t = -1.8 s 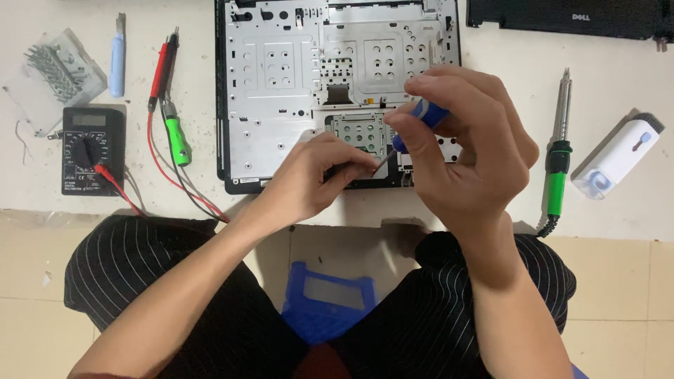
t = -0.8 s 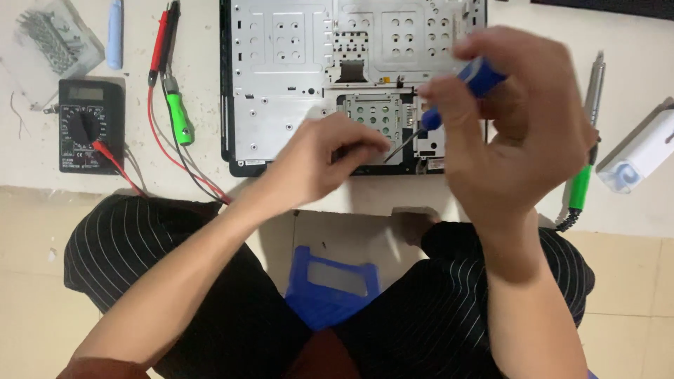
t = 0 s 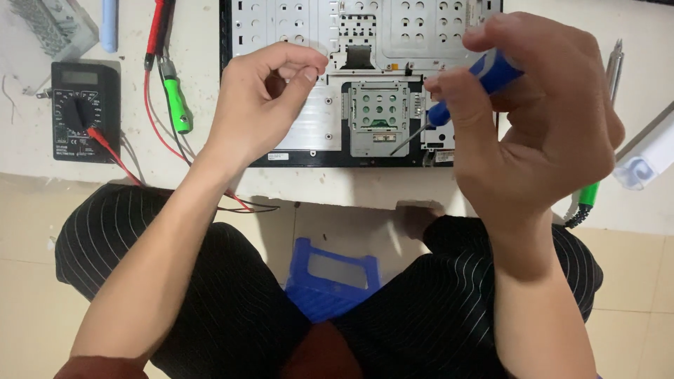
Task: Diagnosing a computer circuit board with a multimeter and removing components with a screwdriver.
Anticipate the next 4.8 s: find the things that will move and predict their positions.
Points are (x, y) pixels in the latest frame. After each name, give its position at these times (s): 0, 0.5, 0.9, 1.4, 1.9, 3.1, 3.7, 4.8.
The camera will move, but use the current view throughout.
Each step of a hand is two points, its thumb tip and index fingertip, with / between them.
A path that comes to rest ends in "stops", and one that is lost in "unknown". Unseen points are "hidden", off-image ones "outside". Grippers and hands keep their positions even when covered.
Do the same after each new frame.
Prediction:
blue-handled screwdriver: (455, 101) (459, 99) (454, 102) (453, 104) (464, 107) (467, 113) (465, 106) (456, 105)
left hand: (315, 69)/(327, 68) (315, 75)/(329, 71) (316, 75)/(330, 71) (315, 76)/(332, 73) (345, 84)/(371, 79) (467, 133)/(455, 116) (467, 156)/(477, 91) (439, 136)/(462, 100)
right hand: (455, 55)/(495, 38) (464, 53)/(501, 35) (454, 53)/(493, 42) (452, 57)/(494, 40) (496, 79)/(509, 27) (438, 114)/(457, 87) (519, 63)/(495, 42) (491, 88)/(502, 40)

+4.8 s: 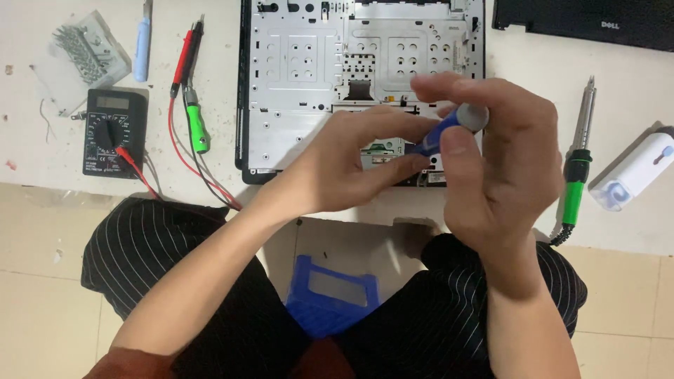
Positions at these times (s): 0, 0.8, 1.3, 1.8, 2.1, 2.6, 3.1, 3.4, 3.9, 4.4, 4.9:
blue-handled screwdriver: (437, 136) (451, 130) (463, 129) (464, 124) (465, 121) (468, 123) (506, 98) (492, 106) (442, 133) (427, 152) (428, 127)
left hand: (425, 160)/(444, 131) (382, 164)/(393, 152) (387, 169)/(382, 168) (26, 50)/(33, 42) (4, 57)/(13, 57) (29, 46)/(37, 45) (367, 174)/(373, 130) (380, 173)/(383, 134) (370, 156)/(357, 164) (373, 174)/(368, 113) (377, 179)/(379, 107)
right hand: (462, 124)/(468, 89) (488, 110)/(480, 79) (512, 104)/(502, 76) unknown

